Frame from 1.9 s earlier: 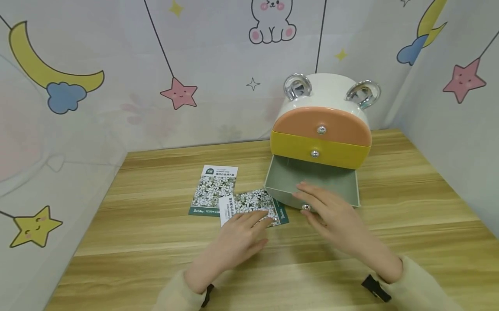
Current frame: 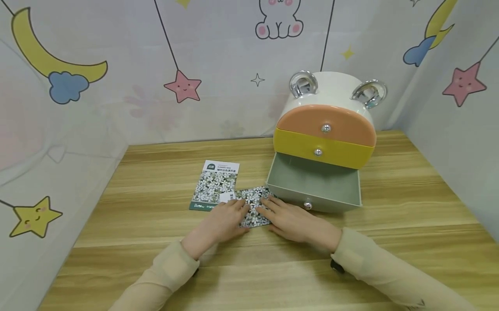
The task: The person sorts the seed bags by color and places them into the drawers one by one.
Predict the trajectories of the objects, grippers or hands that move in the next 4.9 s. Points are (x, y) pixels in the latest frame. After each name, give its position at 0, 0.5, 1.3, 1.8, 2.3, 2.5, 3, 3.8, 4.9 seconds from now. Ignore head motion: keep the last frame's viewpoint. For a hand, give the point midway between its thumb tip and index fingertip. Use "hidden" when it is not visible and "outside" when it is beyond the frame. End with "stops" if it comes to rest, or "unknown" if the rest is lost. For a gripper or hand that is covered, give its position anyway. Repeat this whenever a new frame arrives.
white flower seed bag: (254, 206) (254, 207) (254, 207) (254, 207) (253, 210) (253, 212) (258, 218) (274, 221) (302, 215)
left hand: (246, 216) (245, 217) (244, 217) (241, 217) (240, 220) (239, 220) (242, 223) (253, 226) (275, 221)
right hand: (257, 217) (259, 214) (261, 215) (263, 213) (269, 214) (272, 214) (280, 219) (297, 221) (335, 224)

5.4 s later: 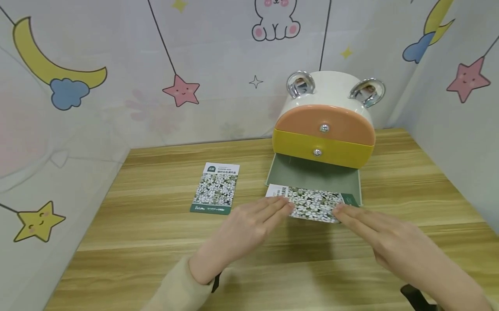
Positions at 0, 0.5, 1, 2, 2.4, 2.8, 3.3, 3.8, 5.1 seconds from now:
white flower seed bag: (311, 204) (314, 196) (313, 187) (313, 181) stops
left hand: (281, 208) (284, 200) (284, 191) (287, 184) (293, 184) (294, 183) (294, 182) (293, 181) (298, 187)
right hand: (346, 219) (346, 213) (341, 201) (337, 193) (330, 190) (327, 189) (326, 188) stops

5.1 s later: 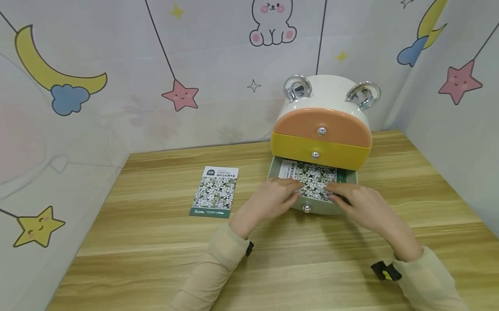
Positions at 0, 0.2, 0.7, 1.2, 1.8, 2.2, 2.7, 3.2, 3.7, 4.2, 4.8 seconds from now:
left hand: (297, 189) (297, 190) (294, 194) (291, 205) (280, 214) (273, 216) (263, 216) (254, 216) (246, 212) (239, 211) (229, 208)
right hand: (321, 191) (320, 192) (320, 194) (315, 199) (301, 206) (294, 209) (283, 215) (272, 216) (262, 219) (253, 218) (243, 212)

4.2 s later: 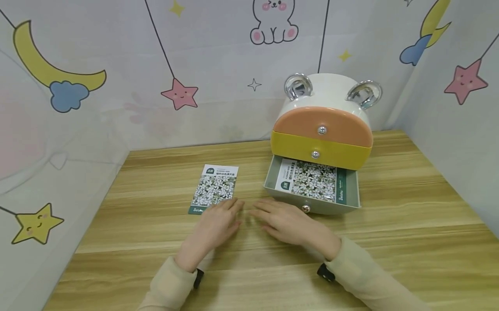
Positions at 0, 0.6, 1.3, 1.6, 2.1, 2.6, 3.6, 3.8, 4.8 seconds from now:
white flower seed bag: (214, 190) (214, 190) (214, 189) (214, 189) (214, 189) (217, 191) (210, 197) (209, 198) (214, 203)
left hand: (238, 210) (228, 207) (226, 204) (226, 203) (227, 201) (225, 204) (211, 214) (208, 212) (201, 207)
right hand: (252, 218) (242, 212) (233, 204) (231, 203) (229, 198) (227, 191) (225, 195) (225, 195) (231, 196)

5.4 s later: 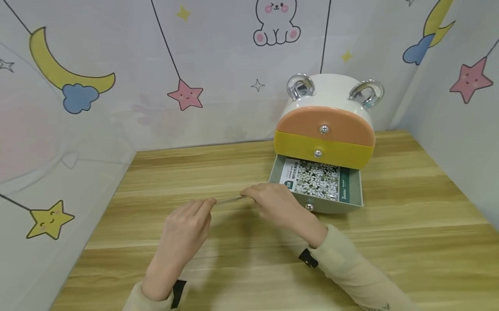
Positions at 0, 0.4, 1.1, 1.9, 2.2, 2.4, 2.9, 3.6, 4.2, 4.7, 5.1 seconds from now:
white flower seed bag: (225, 201) (238, 205) (263, 212) (294, 203) (300, 197) (303, 194) (307, 186) (312, 182) (314, 178) stops
left hand: (207, 204) (215, 205) (236, 213) (263, 204) (269, 198) (273, 193) (277, 186) (283, 184) (296, 182) stops
right hand: (245, 195) (255, 199) (289, 208) (323, 211) (328, 207) (330, 204) (330, 196) (333, 193) (323, 187) stops

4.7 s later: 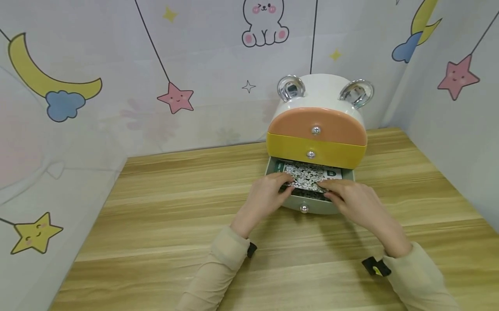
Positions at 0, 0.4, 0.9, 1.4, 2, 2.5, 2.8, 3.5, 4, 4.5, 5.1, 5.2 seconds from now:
green drawer: (310, 193) (310, 193) (310, 193) (310, 193) (310, 193) (310, 193) (310, 193) (308, 190) (308, 190) (309, 185) (309, 179) (309, 178)
left hand: (289, 184) (288, 184) (289, 187) (296, 196) (302, 207) (300, 211) (299, 212) (299, 209) (300, 208) (302, 199) (301, 192) (301, 191)
right hand: (316, 188) (314, 189) (316, 187) (327, 181) (342, 160) (352, 144) (355, 135) (355, 128) (356, 129) unknown

